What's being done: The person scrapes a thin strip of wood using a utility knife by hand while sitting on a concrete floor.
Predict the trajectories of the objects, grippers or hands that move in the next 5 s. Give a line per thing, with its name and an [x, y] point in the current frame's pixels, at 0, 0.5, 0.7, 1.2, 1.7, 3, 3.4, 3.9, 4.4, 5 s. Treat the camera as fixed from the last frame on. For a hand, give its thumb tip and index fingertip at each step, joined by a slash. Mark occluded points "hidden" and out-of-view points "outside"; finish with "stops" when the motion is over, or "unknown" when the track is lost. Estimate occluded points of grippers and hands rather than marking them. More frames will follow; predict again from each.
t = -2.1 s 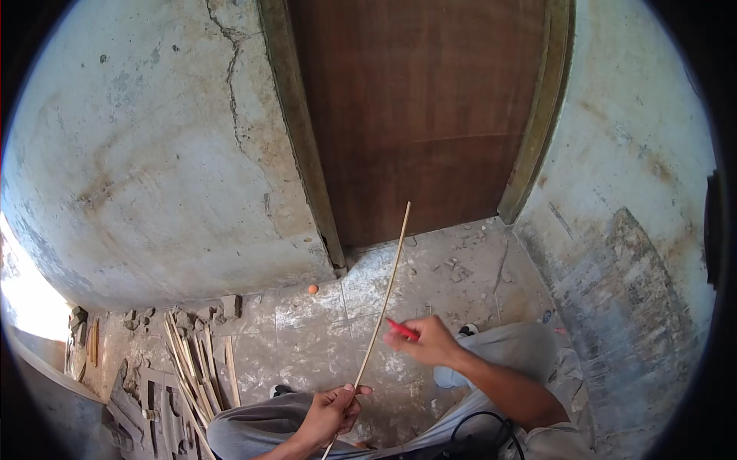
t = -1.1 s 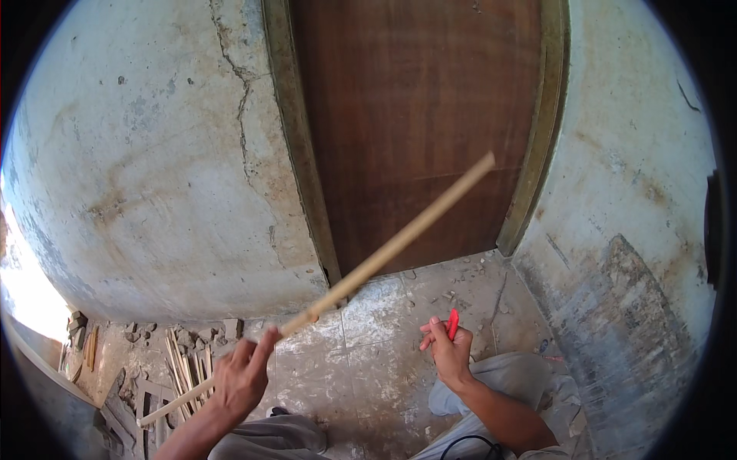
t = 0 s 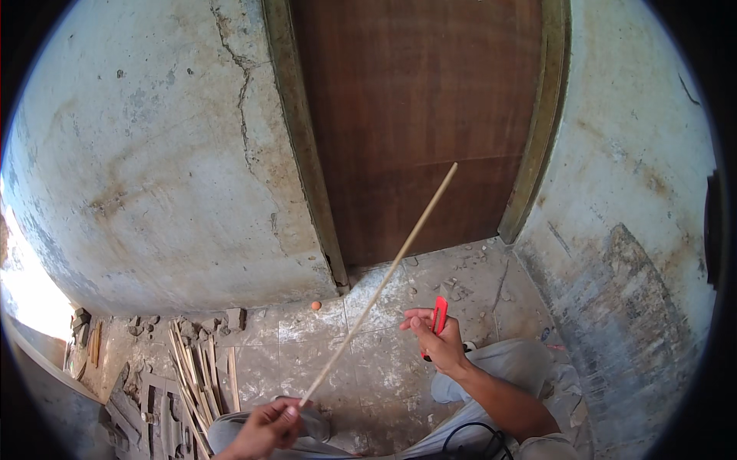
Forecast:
thin wooden strip: [366, 313] [394, 334] [388, 331] [372, 337] [370, 341] [367, 345] [367, 347] [378, 341] [383, 341] [378, 344]
red utility knife: [439, 317] [424, 320] [415, 324] [392, 340] [388, 343] [387, 337] [389, 330] [406, 327] [406, 324] [401, 322]
left hand: [294, 407]/[310, 409] [359, 401]/[363, 391] [373, 372]/[376, 368] [356, 381]/[361, 381] [362, 392]/[363, 387] [356, 390]/[360, 386] [355, 392]/[359, 392] [358, 392]/[363, 400] [362, 399]/[369, 399] [360, 398]/[363, 397]
right hand: [414, 318]/[406, 316] [399, 327]/[396, 326] [394, 331]/[393, 329] [391, 347]/[389, 331] [388, 350]/[389, 334] [386, 344]/[389, 330] [389, 333]/[392, 321] [404, 327]/[406, 316] stops

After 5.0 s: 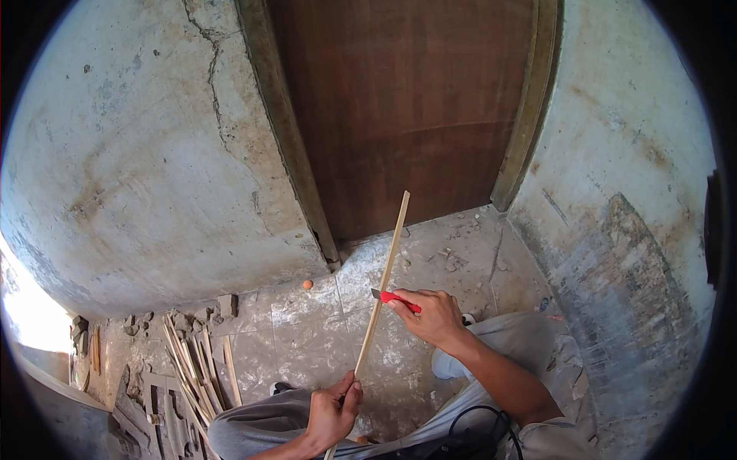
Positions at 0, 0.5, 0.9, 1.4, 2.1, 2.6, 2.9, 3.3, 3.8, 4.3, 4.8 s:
thin wooden strip: [372, 325] [375, 323] [380, 325] [377, 322] [372, 344] [366, 347] [360, 358] [337, 364] [351, 346] [369, 330] [386, 323]
red utility knife: [395, 300] [400, 295] [412, 276] [405, 278] [412, 273] [400, 282] [399, 285] [422, 261] [400, 279] [390, 296] [405, 307]
left hand: [358, 386]/[361, 384] [357, 389]/[360, 383] [355, 393]/[359, 380] [349, 404]/[352, 404] [333, 443]/[336, 440] [324, 457]/[328, 451] outside outside [326, 438]/[338, 449] [345, 398]/[359, 401] [369, 347]/[384, 347]
right hand: [393, 305]/[396, 293] [395, 300]/[400, 289] [412, 277]/[414, 270] [404, 281]/[407, 272] [408, 276]/[412, 268] [398, 286]/[403, 278] [400, 287]/[404, 281] [423, 265]/[426, 264] [403, 284]/[401, 282] [395, 302]/[391, 300] [383, 321]/[384, 328]

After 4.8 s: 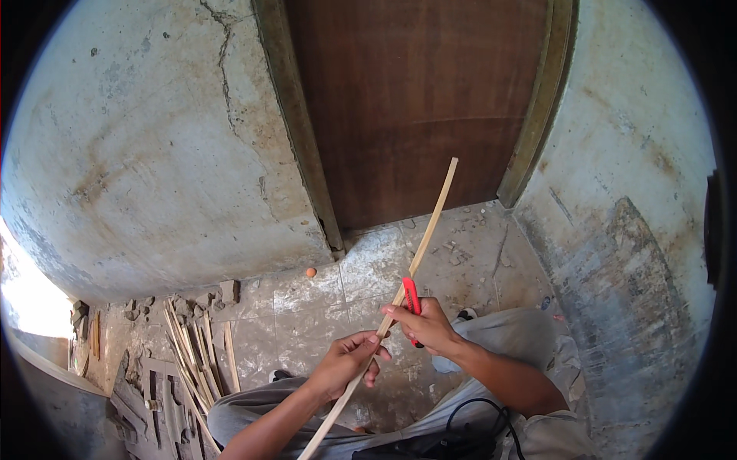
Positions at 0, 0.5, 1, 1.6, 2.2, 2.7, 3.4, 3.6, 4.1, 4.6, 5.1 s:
thin wooden strip: [391, 313] [387, 309] [361, 307] [360, 294] [363, 301] [365, 304] [365, 308] [366, 304] stops
red utility knife: [411, 298] [415, 286] [380, 325] [380, 329] [376, 329] [381, 319] [387, 305] [389, 301] [395, 290] [400, 283] [399, 279]
left hand: [373, 337]/[388, 337] [361, 358]/[368, 365] [348, 348]/[365, 359] [348, 347]/[356, 350] [349, 352]/[362, 356] [351, 355]/[361, 358] [351, 360]/[361, 363] [351, 360]/[361, 363] [352, 365]/[361, 368] [353, 367]/[362, 371] [344, 372]/[355, 374]
right hand: [389, 311]/[389, 318] [397, 296]/[396, 299] [382, 333]/[381, 311] [381, 337]/[381, 318] [378, 337]/[382, 323] [382, 326]/[388, 314] [384, 316]/[391, 302] [387, 310]/[394, 297] [393, 298]/[400, 288] [398, 287]/[405, 279] [397, 283]/[404, 275]

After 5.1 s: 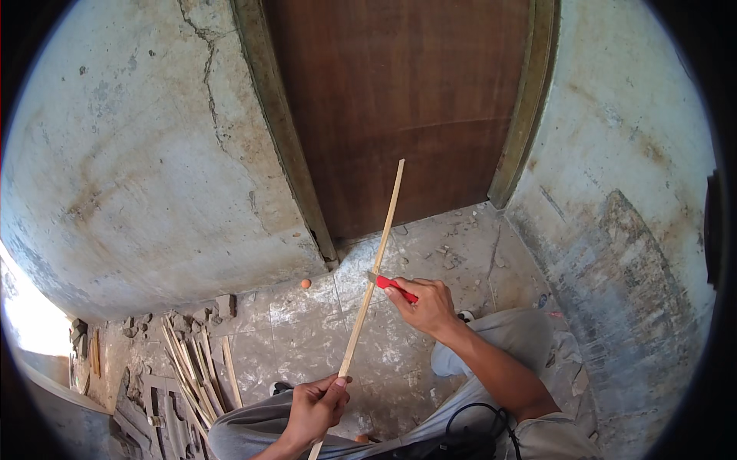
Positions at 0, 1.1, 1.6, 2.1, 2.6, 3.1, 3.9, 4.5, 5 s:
thin wooden strip: [363, 312] [360, 318] [356, 325] [364, 340] [351, 332] [346, 320] [362, 299] [357, 310] [355, 311]
red utility knife: [391, 286] [392, 285] [388, 289] [406, 268] [411, 265] [380, 343] [376, 344] [371, 339] [371, 337]
left hand: [342, 381]/[353, 383] [320, 428]/[332, 439] [314, 448]/outside outside [317, 454]/outside [321, 429]/[328, 447] [342, 372]/[357, 375] [338, 382]/[354, 385] [337, 384]/[352, 389]
right hand: [390, 291]/[396, 282] [390, 291]/[397, 281] [388, 295]/[395, 285] [402, 276]/[407, 271] [412, 274]/[413, 269] [377, 348]/[377, 332] [374, 353]/[377, 338] [371, 348]/[376, 334] [371, 345]/[377, 333]

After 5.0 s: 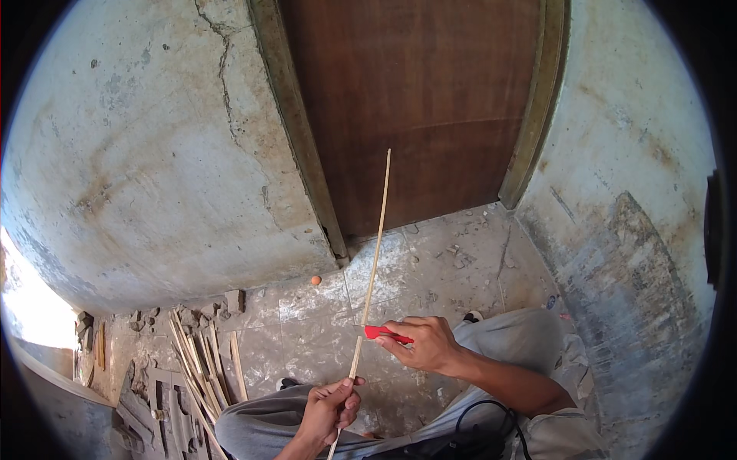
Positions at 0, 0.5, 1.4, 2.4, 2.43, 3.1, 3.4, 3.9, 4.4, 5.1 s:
thin wooden strip: [367, 307] [371, 307] [379, 307] [375, 325] [375, 326] [376, 339] [374, 343] [371, 351] [356, 354] [344, 306]
red utility knife: [382, 333] [389, 321] [402, 296] [409, 283] [409, 281] [414, 276] [413, 274] [410, 275] [444, 253] [406, 280]
left hand: [347, 380]/[362, 385] [348, 385]/[363, 388] [341, 406]/[355, 415] [322, 454]/outside [322, 456]/outside outside outside outside outside [322, 407]/[335, 419]
right hand: [383, 342]/[388, 329] [386, 329]/[393, 317] [400, 303]/[407, 293] [406, 289]/[413, 282] [407, 289]/[414, 281] [411, 282]/[416, 275] [412, 279]/[417, 273] [409, 281]/[415, 277] [442, 255]/[447, 258] [409, 288]/[407, 285]

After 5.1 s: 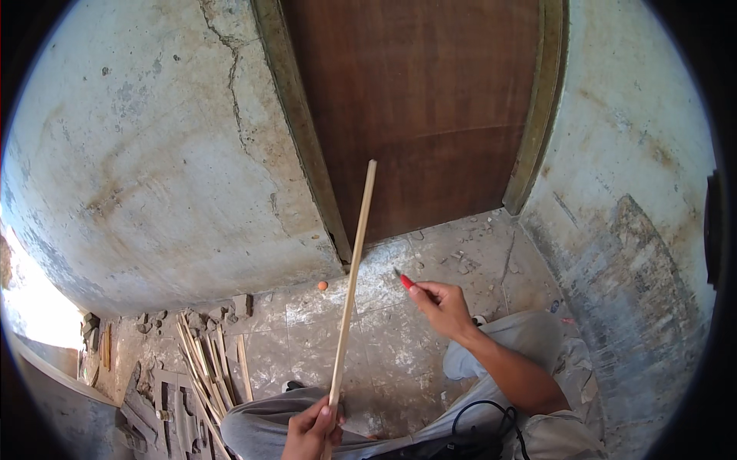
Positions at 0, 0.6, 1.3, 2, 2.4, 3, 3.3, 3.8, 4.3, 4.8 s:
thin wooden strip: [349, 308] [372, 304] [371, 308] [367, 311] [365, 312] [371, 313] [377, 313] [378, 313] [389, 311] [396, 309]
red utility knife: [409, 284] [390, 332] [383, 342] [378, 342] [376, 340] [384, 328] [397, 306] [398, 301] [416, 278] [428, 265]
left hand: [326, 405]/[339, 418] [351, 350]/[368, 354] [353, 357]/[370, 362] [351, 361]/[365, 371] [351, 362]/[364, 372] [355, 369]/[365, 379] [358, 374]/[367, 384] [357, 376]/[367, 386] [360, 387]/[368, 395] [351, 397]/[358, 412]
right hand: [412, 291]/[410, 289] [386, 339]/[390, 330] [382, 350]/[386, 337] [378, 350]/[383, 337] [377, 348]/[383, 335] [383, 334]/[390, 322] [394, 315]/[400, 307] [397, 308]/[405, 302] [415, 283]/[419, 282] [427, 268]/[432, 272]

